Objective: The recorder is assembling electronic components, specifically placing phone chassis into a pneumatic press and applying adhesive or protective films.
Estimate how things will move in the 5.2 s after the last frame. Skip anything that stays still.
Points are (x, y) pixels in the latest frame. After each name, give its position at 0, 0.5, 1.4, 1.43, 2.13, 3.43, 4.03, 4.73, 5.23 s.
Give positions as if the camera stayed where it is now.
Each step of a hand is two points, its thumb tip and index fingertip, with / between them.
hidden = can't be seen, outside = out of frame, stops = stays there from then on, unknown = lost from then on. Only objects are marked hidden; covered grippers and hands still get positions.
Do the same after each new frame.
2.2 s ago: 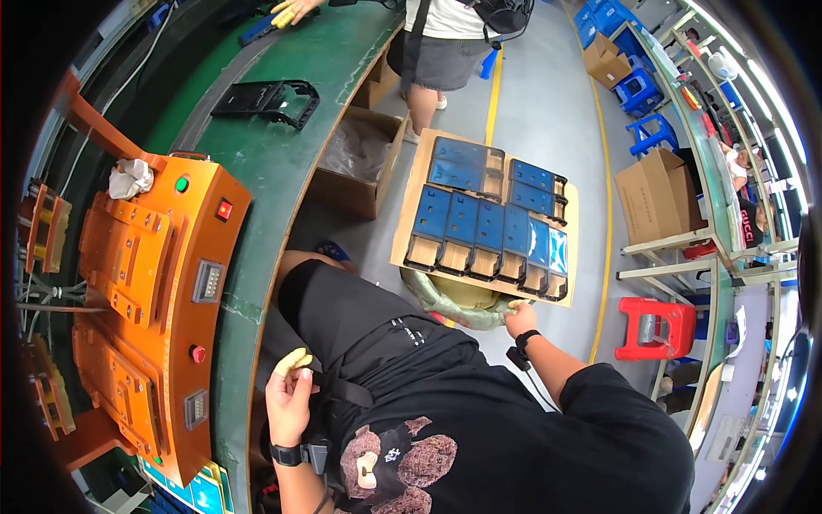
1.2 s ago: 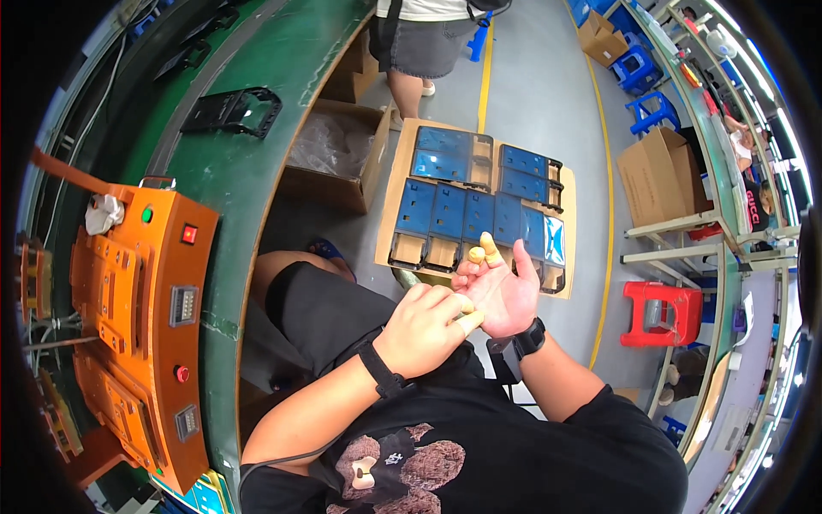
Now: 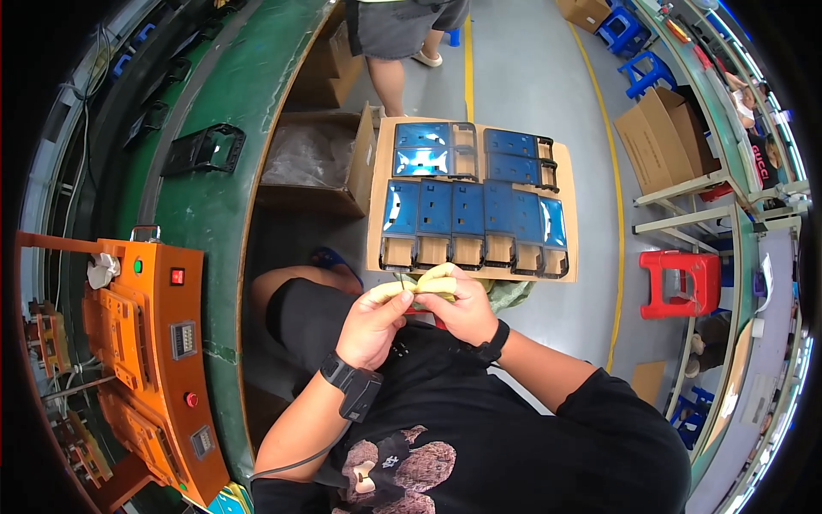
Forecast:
left hand: (407, 293)/(415, 287) (384, 303)/(382, 269) (307, 369)/(299, 342) (305, 371)/(296, 345) (273, 415)/(262, 393) (240, 454)/(235, 432) (245, 435)/(248, 423) (255, 444)/(269, 439) (266, 450)/(259, 438)
right hand: (420, 301)/(418, 289) (446, 283)/(445, 280) (472, 327)/(472, 298) (475, 327)/(476, 296) (403, 224)/(407, 203) (438, 207)/(452, 193) (216, 55)/(223, 34) (198, 65)/(196, 42) (276, 53)/(279, 29)

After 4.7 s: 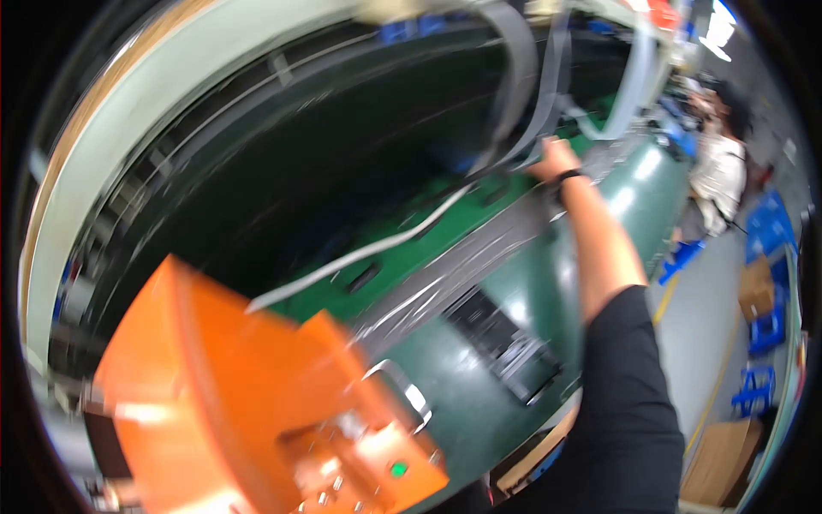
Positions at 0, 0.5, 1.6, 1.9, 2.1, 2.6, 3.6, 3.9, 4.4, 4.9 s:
black phone chassis: hidden (603, 265) (571, 301) (571, 301) (571, 301) (571, 301) (571, 301) (571, 301) (545, 500) outside
blue adhesive film: hidden outside outside outside outside (240, 507) (212, 472) (212, 472) (212, 472) hidden
left hand: outside outside outside outside outside (203, 476)/(192, 460) (210, 451)/(185, 424) outside/(203, 491) outside outside
right hand: (535, 170)/(547, 136) (622, 297)/(636, 262) outside outside outside outside (463, 493)/(458, 489) (583, 318)/(619, 271) outside/(516, 508) outside

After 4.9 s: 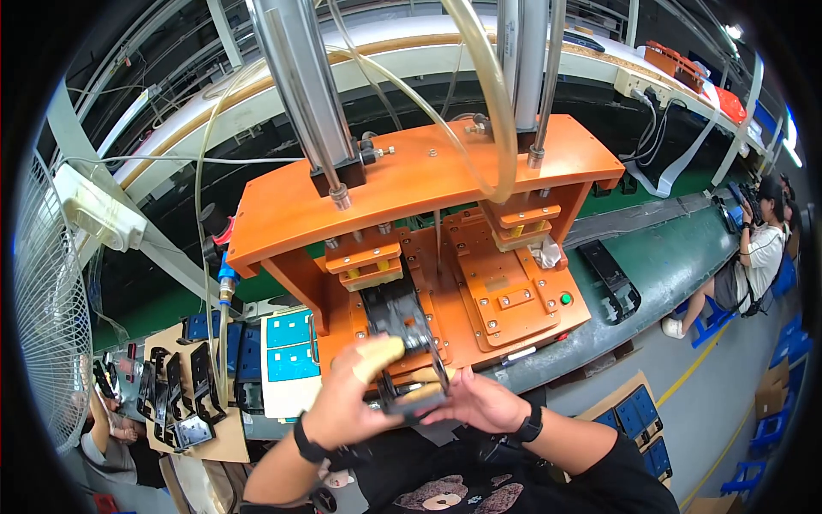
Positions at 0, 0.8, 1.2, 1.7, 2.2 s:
black phone chassis: (405, 344) (389, 330) stops
blue adhesive film: (292, 362) (292, 362) (292, 362) (285, 357) (207, 357)
left hand: (402, 409)/(401, 350) (349, 402)/(338, 369) (327, 382)/(314, 366) (324, 376)/(318, 368) (199, 361)/(201, 358)
right hand: (460, 379)/(421, 384) (453, 438)/(443, 425) (366, 454)/(354, 434) (346, 440)/(329, 412) (343, 436)/(328, 408)

